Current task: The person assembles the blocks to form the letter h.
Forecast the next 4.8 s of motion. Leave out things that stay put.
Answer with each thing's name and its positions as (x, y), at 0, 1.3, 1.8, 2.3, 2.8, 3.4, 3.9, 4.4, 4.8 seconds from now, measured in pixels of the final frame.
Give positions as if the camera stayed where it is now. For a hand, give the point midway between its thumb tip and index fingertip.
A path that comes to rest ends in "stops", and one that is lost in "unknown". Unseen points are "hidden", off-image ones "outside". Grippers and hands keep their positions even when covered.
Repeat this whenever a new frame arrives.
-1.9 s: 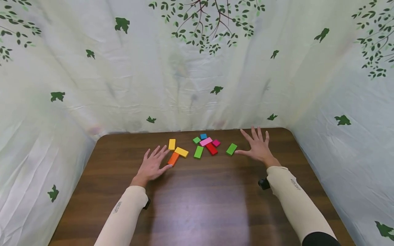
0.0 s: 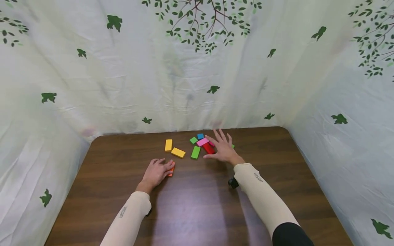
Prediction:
orange rectangular block: (172, 169) (173, 193) stops
green rectangular block: (195, 152) (195, 152) (195, 152) (195, 152) (194, 153) (187, 162) (181, 168) (177, 172) (174, 175)
left hand: (168, 168) (169, 191) stops
right hand: (199, 146) (190, 153) (188, 154) (188, 155) (188, 157) (181, 165) (175, 171) (171, 175) (169, 177)

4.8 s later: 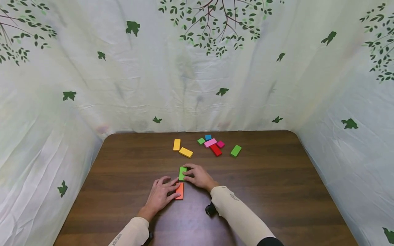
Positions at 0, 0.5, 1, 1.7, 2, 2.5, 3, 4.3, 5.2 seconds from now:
right hand: (177, 175) (175, 177) (175, 176) (175, 177) (175, 177) (175, 176) (176, 173) (179, 155) (181, 159)

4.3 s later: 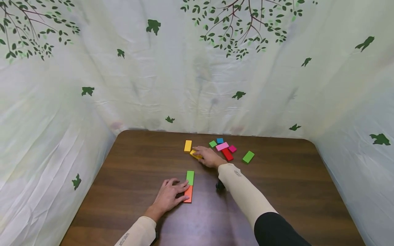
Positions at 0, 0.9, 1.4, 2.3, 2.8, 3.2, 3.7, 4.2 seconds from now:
yellow rectangular block: (196, 155) (199, 160) (198, 162) (193, 162) stops
right hand: (190, 157) (192, 161) (192, 162) (187, 163) (186, 164) stops

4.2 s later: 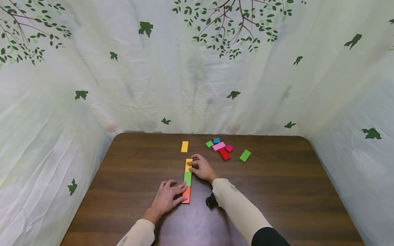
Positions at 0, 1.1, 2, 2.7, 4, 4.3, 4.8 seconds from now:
yellow rectangular block: (185, 147) (184, 147) (188, 151) (190, 152) hidden (190, 153) (191, 153)
right hand: (183, 166) (178, 151) (182, 154) (183, 155) unknown

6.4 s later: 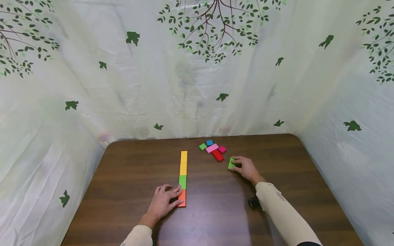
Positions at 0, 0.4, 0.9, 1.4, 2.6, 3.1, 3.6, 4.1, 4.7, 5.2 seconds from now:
green rectangular block: (232, 163) (228, 170) (221, 180) (218, 188) (220, 194) stops
right hand: (225, 164) (221, 173) (214, 183) (211, 189) (212, 194) (212, 194) (212, 194) (211, 176) (211, 158) (211, 161)

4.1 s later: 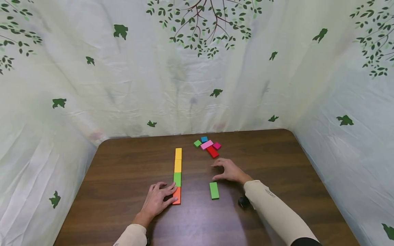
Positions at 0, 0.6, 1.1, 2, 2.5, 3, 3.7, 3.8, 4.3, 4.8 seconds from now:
red rectangular block: (212, 152) (212, 152) (211, 154) (211, 163) (212, 166) (212, 169) (211, 174) stops
right hand: (206, 173) (205, 155) (205, 158) (204, 166) (204, 169) (205, 171) (204, 175) stops

